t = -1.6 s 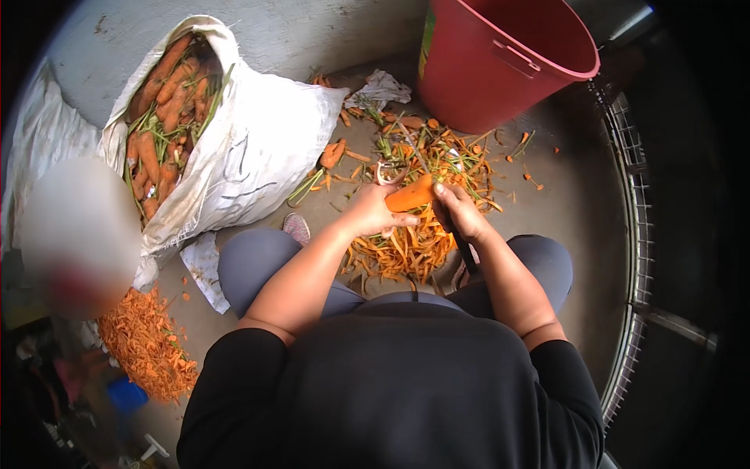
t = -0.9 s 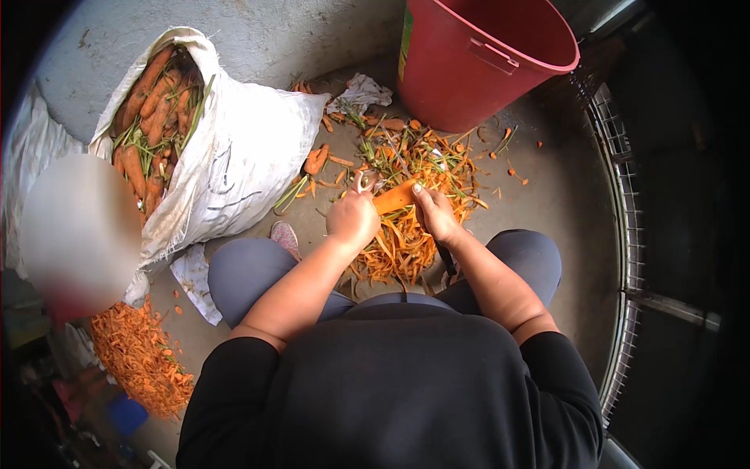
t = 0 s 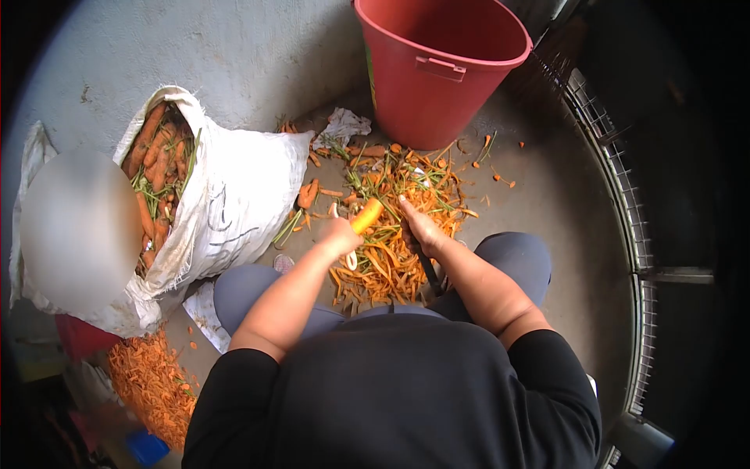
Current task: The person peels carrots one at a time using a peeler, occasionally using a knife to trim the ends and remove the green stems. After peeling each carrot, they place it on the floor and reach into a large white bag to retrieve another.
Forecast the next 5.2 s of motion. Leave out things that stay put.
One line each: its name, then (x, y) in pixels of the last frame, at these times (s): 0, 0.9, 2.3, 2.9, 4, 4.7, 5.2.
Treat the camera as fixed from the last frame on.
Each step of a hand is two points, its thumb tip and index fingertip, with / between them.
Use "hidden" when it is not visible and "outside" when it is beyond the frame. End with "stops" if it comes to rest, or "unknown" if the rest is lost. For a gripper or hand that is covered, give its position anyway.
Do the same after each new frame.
large tapered carrot: hidden hidden (361, 197) (338, 206) (348, 222) (348, 228) (353, 227)
black-handled knife: (416, 243) (510, 210) (483, 256) stops
pink Y-shaped peeler: (345, 238) (135, 185) (302, 195) (444, 174) (444, 137) (363, 199) (389, 171)
left hand: (357, 239)/(348, 233) (150, 199)/(146, 195) (323, 206)/(326, 193) (329, 211)/(352, 201) (334, 204)/(361, 213) (337, 208)/(362, 209) (342, 211)/(365, 212)
right hand: (403, 198)/(411, 228) (496, 244)/(526, 236) (328, 225)/(330, 234) (459, 151)/(458, 150) (462, 118)/(464, 122) (375, 171)/(379, 167) (407, 144)/(410, 146)

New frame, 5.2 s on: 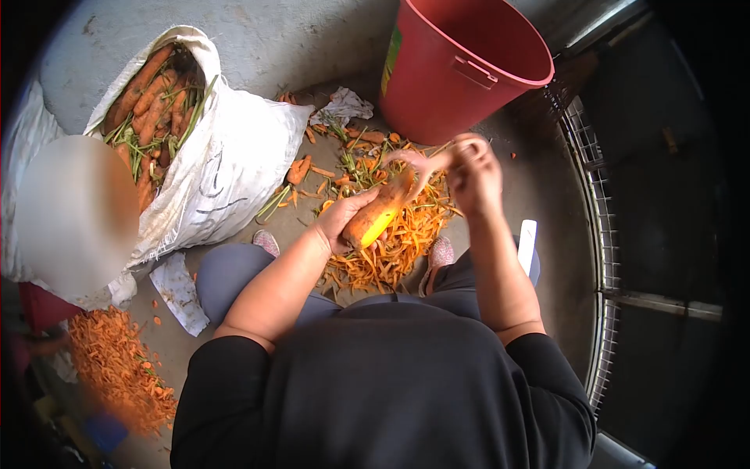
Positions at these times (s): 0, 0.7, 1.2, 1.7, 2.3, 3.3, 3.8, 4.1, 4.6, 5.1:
large tapered carrot: (381, 211) (382, 216) (378, 220) (376, 215) (375, 223) stops
pink Y-shaped peeler: (434, 162) (394, 210) (389, 219) (388, 220) (390, 220) (382, 226) (382, 229) (454, 165) stops
right hand: (460, 141)/(458, 142) (410, 178)/(407, 177) (410, 187)/(406, 184) (404, 194)/(400, 189) (409, 188)/(402, 187) (397, 198)/(392, 197) (404, 194)/(399, 193) (475, 151)/(473, 151) stops

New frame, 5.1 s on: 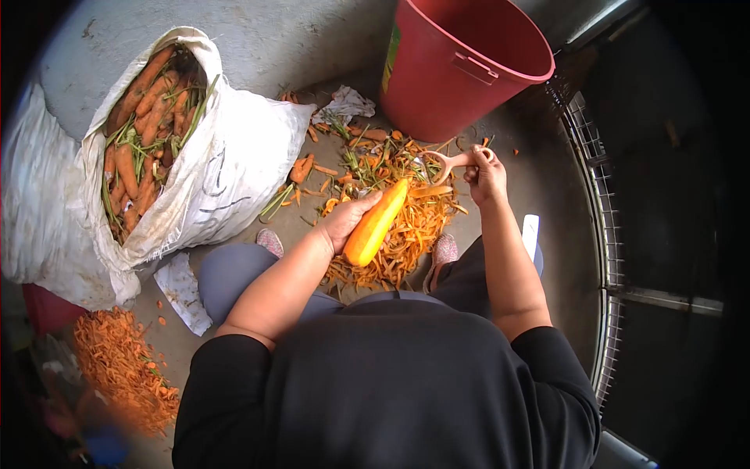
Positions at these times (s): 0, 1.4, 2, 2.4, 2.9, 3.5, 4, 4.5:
large tapered carrot: (376, 223) (375, 224) (373, 214) (387, 228) (413, 267) (353, 209) (380, 227) (379, 219)
black-handled knife: (531, 242) (531, 242) (531, 242) (531, 242) (531, 242) (521, 274) (525, 274) (414, 195)
pink Y-shaped peeler: (456, 161) (413, 187) (440, 170) (432, 184) (399, 218) (358, 258) stops
left hand: (377, 189)/(397, 201) (379, 193)/(395, 200) (375, 193)/(397, 208) (389, 209)/(414, 215) (420, 253)/(438, 261) (364, 194)/(368, 194) (400, 240)/(400, 212) (380, 243)/(382, 210)
right hand: (475, 148)/(473, 146) (436, 159)/(434, 162) (474, 157)/(467, 160) (437, 202)/(439, 194) (424, 296)/(420, 289) (499, 299)/(523, 290) (527, 284)/(519, 280) (406, 218)/(411, 212)

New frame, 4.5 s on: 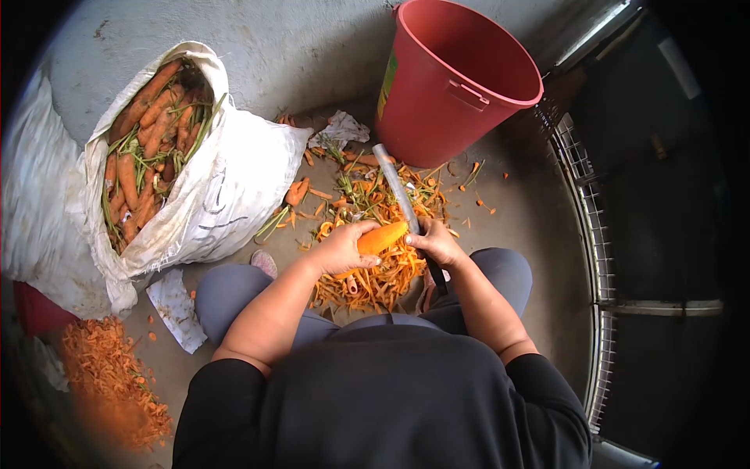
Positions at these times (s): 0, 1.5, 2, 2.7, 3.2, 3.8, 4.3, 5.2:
large tapered carrot: (376, 240) (364, 229) (364, 231) (377, 224) (385, 225) (380, 236) (381, 239) (434, 114)
black-handled knife: (409, 217) (393, 214) (373, 222) (392, 215) (397, 216) (388, 221) (373, 219) (411, 261)
left hand: (377, 263)/(379, 232) (367, 209)/(375, 218) (363, 204)/(375, 203) (377, 207)/(375, 211) (386, 240)/(379, 221) (374, 257)/(375, 243) (381, 264)/(384, 248) (437, 99)/(440, 111)
right hand: (403, 238)/(406, 233) (390, 227)/(405, 225) (372, 254)/(401, 231) (393, 223)/(395, 223) (394, 235)/(402, 217) (391, 238)/(402, 230) (393, 235)/(395, 232) (420, 217)/(412, 242)

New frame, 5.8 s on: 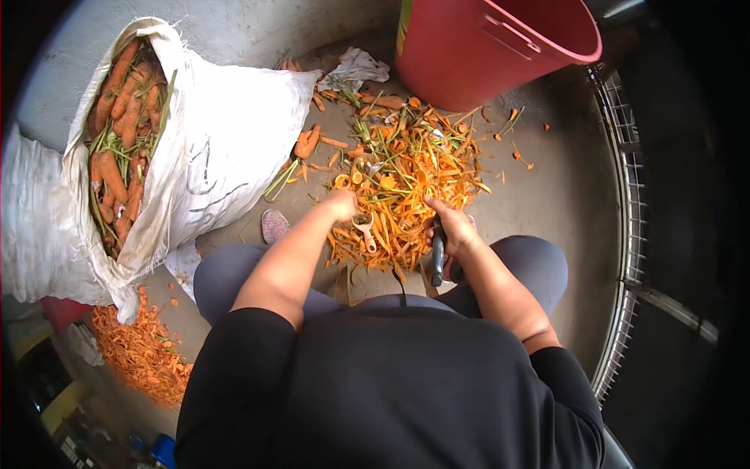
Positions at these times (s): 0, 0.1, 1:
black-handled knife: (437, 229) (434, 220) (454, 183)
right hand: (425, 198)/(429, 208) (415, 199)/(421, 205) (461, 231)/(480, 187)

